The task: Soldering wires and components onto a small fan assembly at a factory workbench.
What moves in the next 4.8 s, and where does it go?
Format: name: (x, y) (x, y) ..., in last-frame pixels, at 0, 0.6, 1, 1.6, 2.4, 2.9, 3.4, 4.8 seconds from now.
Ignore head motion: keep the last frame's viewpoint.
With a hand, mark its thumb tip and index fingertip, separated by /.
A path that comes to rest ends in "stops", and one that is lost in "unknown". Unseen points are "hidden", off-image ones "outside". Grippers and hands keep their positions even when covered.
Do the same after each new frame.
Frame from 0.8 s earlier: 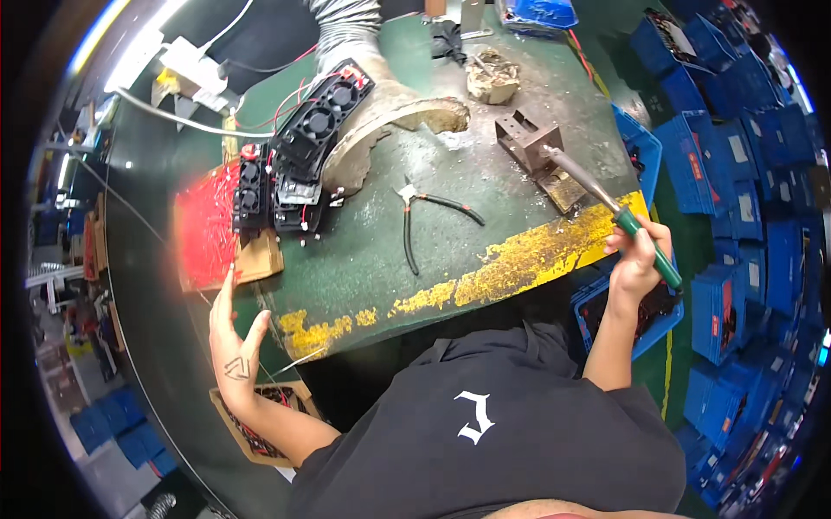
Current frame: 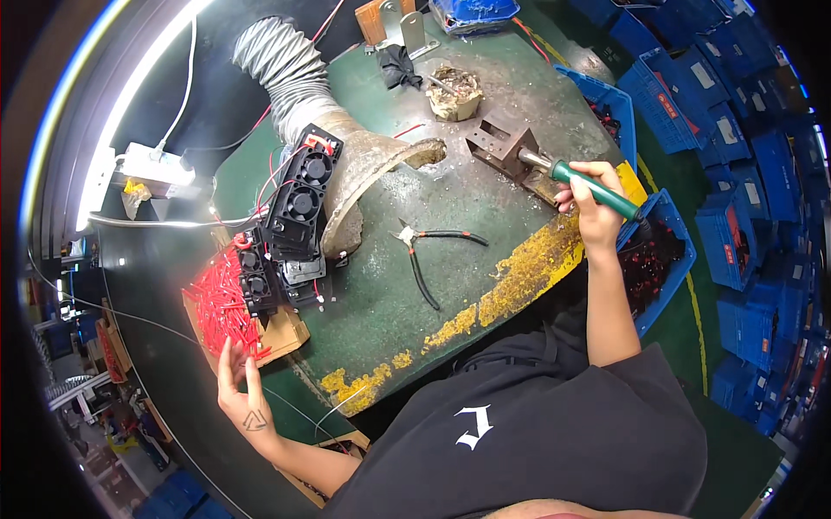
stack of black fan assemblies with red wires: (303, 193) (303, 193) (303, 193) (294, 190) (204, 227) (725, 220) (675, 156) hidden
left hand: (248, 360)/(229, 339) (241, 303)/(217, 289) (256, 206)/(259, 205) (306, 203)/(289, 209) (204, 271)/(191, 227) (708, 288)/(706, 171) (691, 224)/(678, 177) (291, 277)/(218, 279)
right hand: (575, 177)/(573, 166) (537, 239)/(535, 228) (516, 325)/(512, 317) (599, 283)/(592, 278) (603, 277)/(594, 269) (718, 346)/(705, 225) (679, 150)/(679, 148) (606, 298)/(601, 297)

